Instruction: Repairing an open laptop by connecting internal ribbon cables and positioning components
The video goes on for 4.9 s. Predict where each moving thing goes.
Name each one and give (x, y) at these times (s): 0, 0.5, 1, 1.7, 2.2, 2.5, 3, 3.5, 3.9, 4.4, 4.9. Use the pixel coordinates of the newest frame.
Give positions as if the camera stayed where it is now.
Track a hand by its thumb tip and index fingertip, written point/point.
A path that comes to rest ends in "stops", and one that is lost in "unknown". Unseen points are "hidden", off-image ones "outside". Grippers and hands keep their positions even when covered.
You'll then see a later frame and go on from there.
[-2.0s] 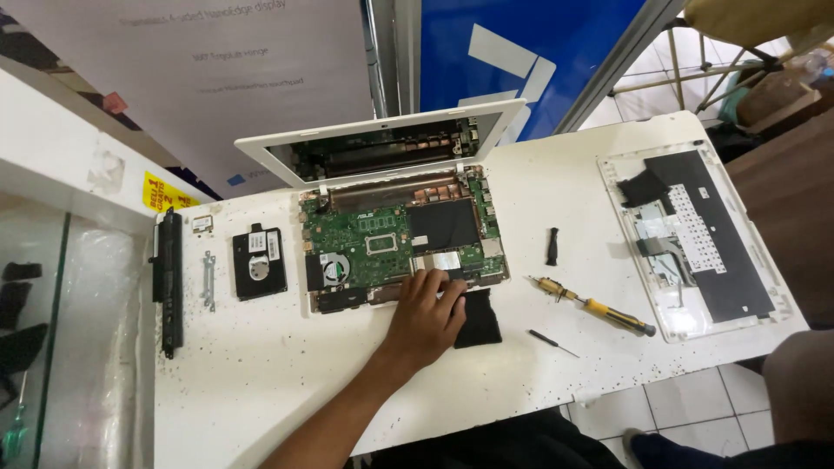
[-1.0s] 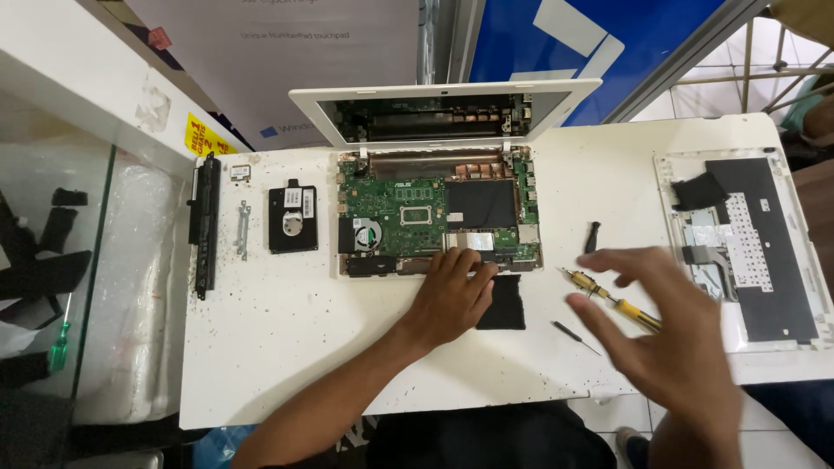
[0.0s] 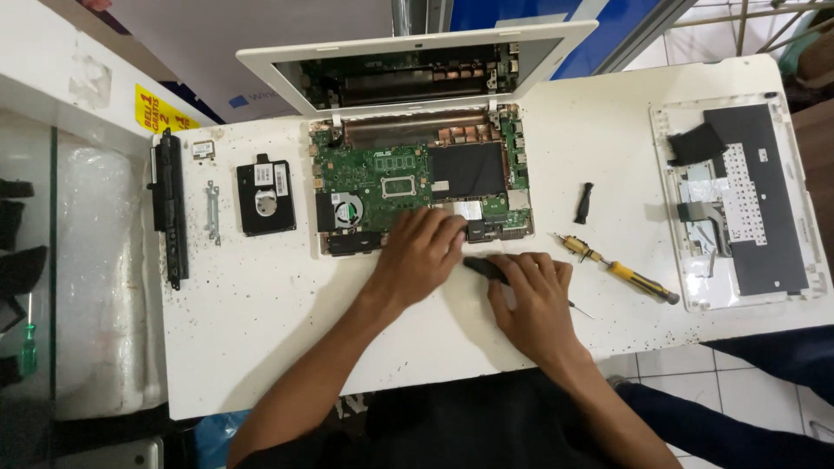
black square foam pad: (487, 270) (582, 230) (582, 248) (628, 245) (479, 168) (461, 171) (456, 181) (477, 179) (480, 224) (663, 210) (659, 200)
left hand: (462, 235)/(461, 223) (412, 202)/(409, 195) (433, 205)/(430, 199) (455, 199)/(443, 194) (388, 155)/(390, 166) (392, 156)/(388, 165) (397, 159)/(392, 171) (398, 164)/(398, 169) (415, 166)/(411, 176) (412, 181)/(421, 183) (434, 176)/(426, 186)
right hand: (494, 279)/(491, 258) (587, 239)/(600, 221) (577, 245)/(594, 239) (616, 239)/(633, 231) (487, 179)/(482, 159) (466, 184)/(454, 165) (461, 193)/(451, 172) (464, 193)/(455, 178) (489, 233)/(474, 210) (678, 209)/(700, 204) (611, 266)/(620, 256)

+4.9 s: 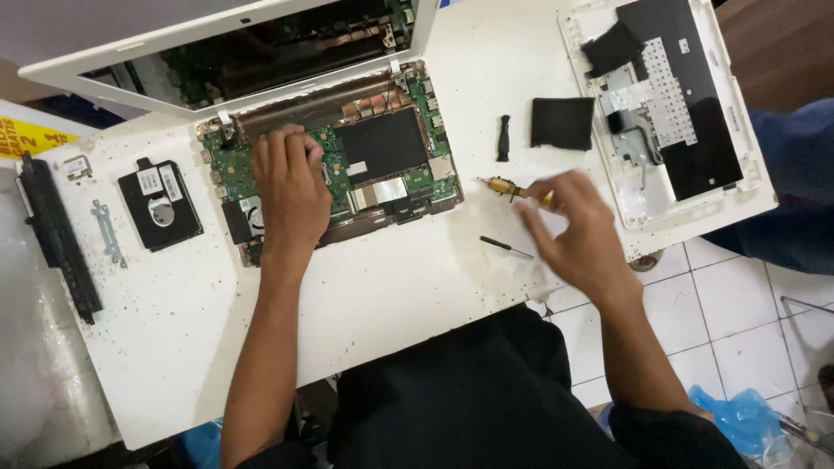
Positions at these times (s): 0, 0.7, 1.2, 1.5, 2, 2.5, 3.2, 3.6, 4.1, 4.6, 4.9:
open white laptop with exposed motherboard: (327, 146) (327, 146) (327, 146) (327, 146) (327, 146) (327, 146) (355, 170) (381, 204) stops
small black screwdriver: (504, 246) (565, 101) (546, 56) stops
yellow and black screwdriver: (541, 197) (541, 197) (541, 197) (542, 199) (584, 161) (584, 170) stops
black plastic pry tool: (503, 138) (503, 138) (503, 138) (503, 138) (503, 138) (502, 136) (466, 188) (495, 211) (408, 207) (405, 208) (417, 208)
left hand: (317, 146)/(314, 158) (312, 148)/(310, 156) (314, 149)/(313, 153) (321, 145)/(315, 153) (320, 146)/(314, 156) (320, 150)/(313, 161) (349, 173)/(342, 183) (358, 185)/(351, 186) (336, 174)/(332, 177) stops
right hand: (525, 204)/(533, 191) (565, 104)/(573, 111) (528, 88)/(544, 89) (513, 201)/(523, 186) (570, 138)/(587, 134) (500, 147)/(517, 145) (461, 199)/(464, 192) (488, 220)/(490, 212) (394, 207)/(396, 203) (390, 207)/(388, 200) (397, 214)/(392, 205)

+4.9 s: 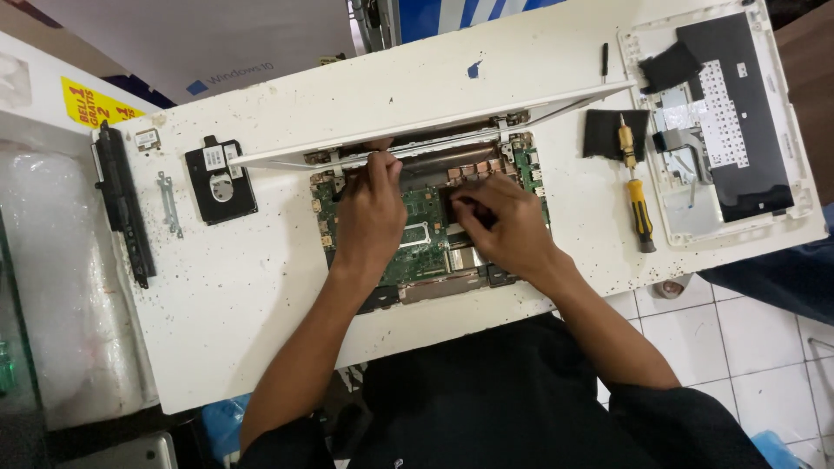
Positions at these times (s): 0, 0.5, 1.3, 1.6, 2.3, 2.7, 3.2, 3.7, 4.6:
black plastic pry tool: (469, 206) (479, 235) (580, 214) (586, 216) (516, 198) (462, 203) (453, 203) (476, 229) (458, 235)
left hand: (400, 168)/(393, 168) (445, 148)/(461, 123) (492, 182)/(523, 167) (485, 216)/(508, 213) (446, 171)/(459, 160) (434, 165)/(447, 155) (431, 165)/(443, 156) (436, 168)/(450, 157) (444, 175)/(448, 175)
right hand: (453, 208)/(449, 199) (480, 242)/(475, 233) (579, 213)/(565, 212) (591, 212)/(580, 207) (503, 198)/(507, 189) (452, 203)/(451, 198) (442, 206)/(443, 201) (466, 228)/(466, 225) (451, 235)/(443, 228)

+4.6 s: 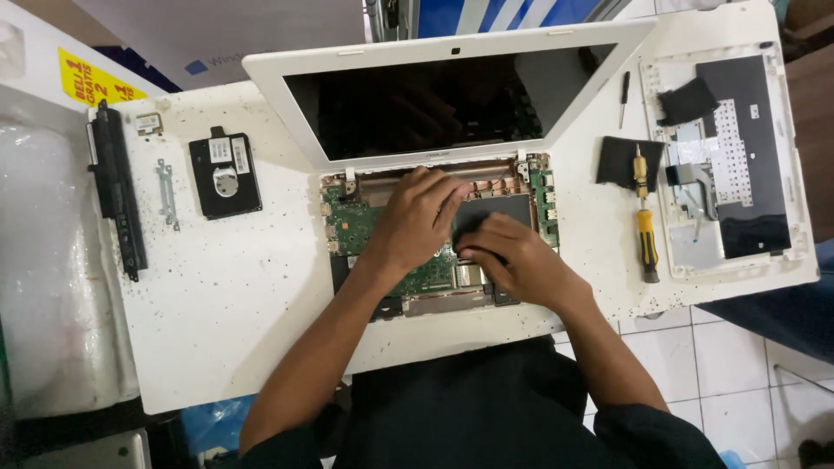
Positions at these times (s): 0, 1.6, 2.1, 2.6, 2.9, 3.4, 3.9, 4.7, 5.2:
black plastic pry tool: (474, 253) hidden hidden hidden (538, 217) (516, 259) (487, 262) (472, 222) (486, 222)
left hand: (467, 192)/(470, 191) (466, 181)/(459, 182) (470, 186)/(464, 186) (474, 201)/(472, 193) (475, 205)/(472, 201) (477, 205)/(473, 207) (470, 207)/(470, 207) (459, 188)/(464, 198) (455, 179)/(466, 189)

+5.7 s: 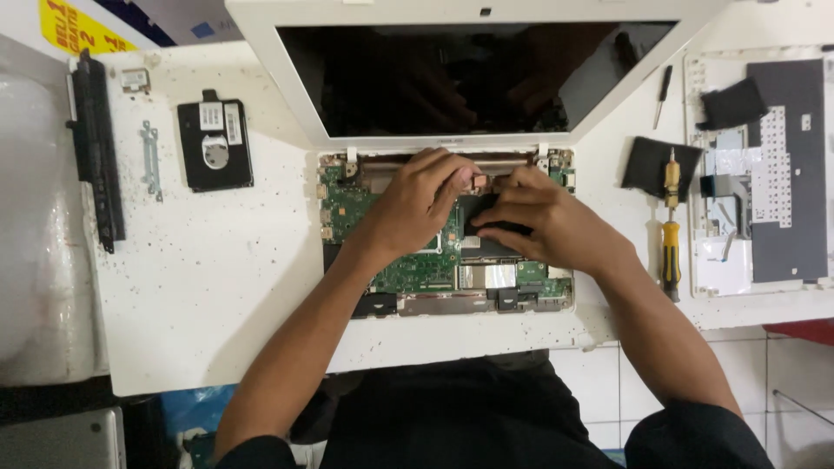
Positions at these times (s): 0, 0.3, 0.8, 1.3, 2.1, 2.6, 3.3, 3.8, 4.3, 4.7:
black plastic pry tool: (495, 227) (482, 203) (473, 223) (492, 213) (526, 224) (540, 214) (561, 222) (564, 216) (551, 228) (533, 243)
left hand: (467, 166)/(479, 173) (466, 166)/(478, 174) (477, 176)/(475, 188) (479, 168)/(488, 186) (478, 185)/(488, 161) (486, 217)/(501, 202) (477, 185)/(469, 186) (467, 178)/(455, 186) stops
right hand: (476, 233)/(474, 218) (474, 205)/(475, 196) (464, 222)/(467, 214) (481, 217)/(489, 205) (516, 234)/(514, 211) (528, 221)/(528, 203) (540, 213)/(544, 206) (548, 202)/(552, 200) (533, 221)/(544, 221) (522, 239)/(525, 240)

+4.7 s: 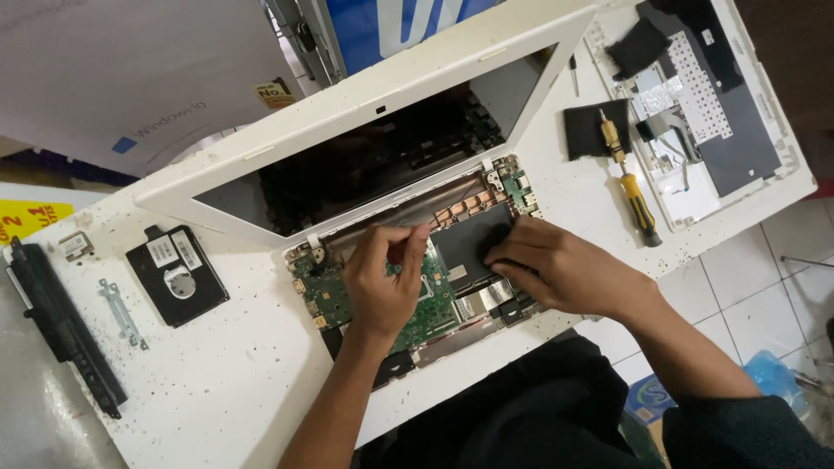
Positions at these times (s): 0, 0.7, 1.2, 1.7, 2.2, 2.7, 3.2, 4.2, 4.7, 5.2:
black plastic pry tool: (508, 262) (518, 242) (507, 228) (488, 223) (454, 228) (446, 235) (434, 240) (465, 277) (518, 244) (507, 253)
left hand: (425, 229)/(418, 238) (426, 228)/(417, 236) (419, 229)/(414, 238) (398, 222)/(394, 232) (403, 222)/(397, 233) (406, 224)/(397, 231) (385, 223)/(376, 229) (426, 255)/(418, 251) (414, 246)/(411, 249) (413, 248)/(407, 252)
right hand: (497, 263)/(501, 261) (515, 236)/(515, 235) (492, 220)/(487, 216) (474, 222)/(465, 215) (446, 226)/(442, 220) (439, 227)/(439, 224) (436, 237)/(436, 233) (458, 292)/(463, 287) (510, 257)/(523, 257) (500, 257)/(502, 257)

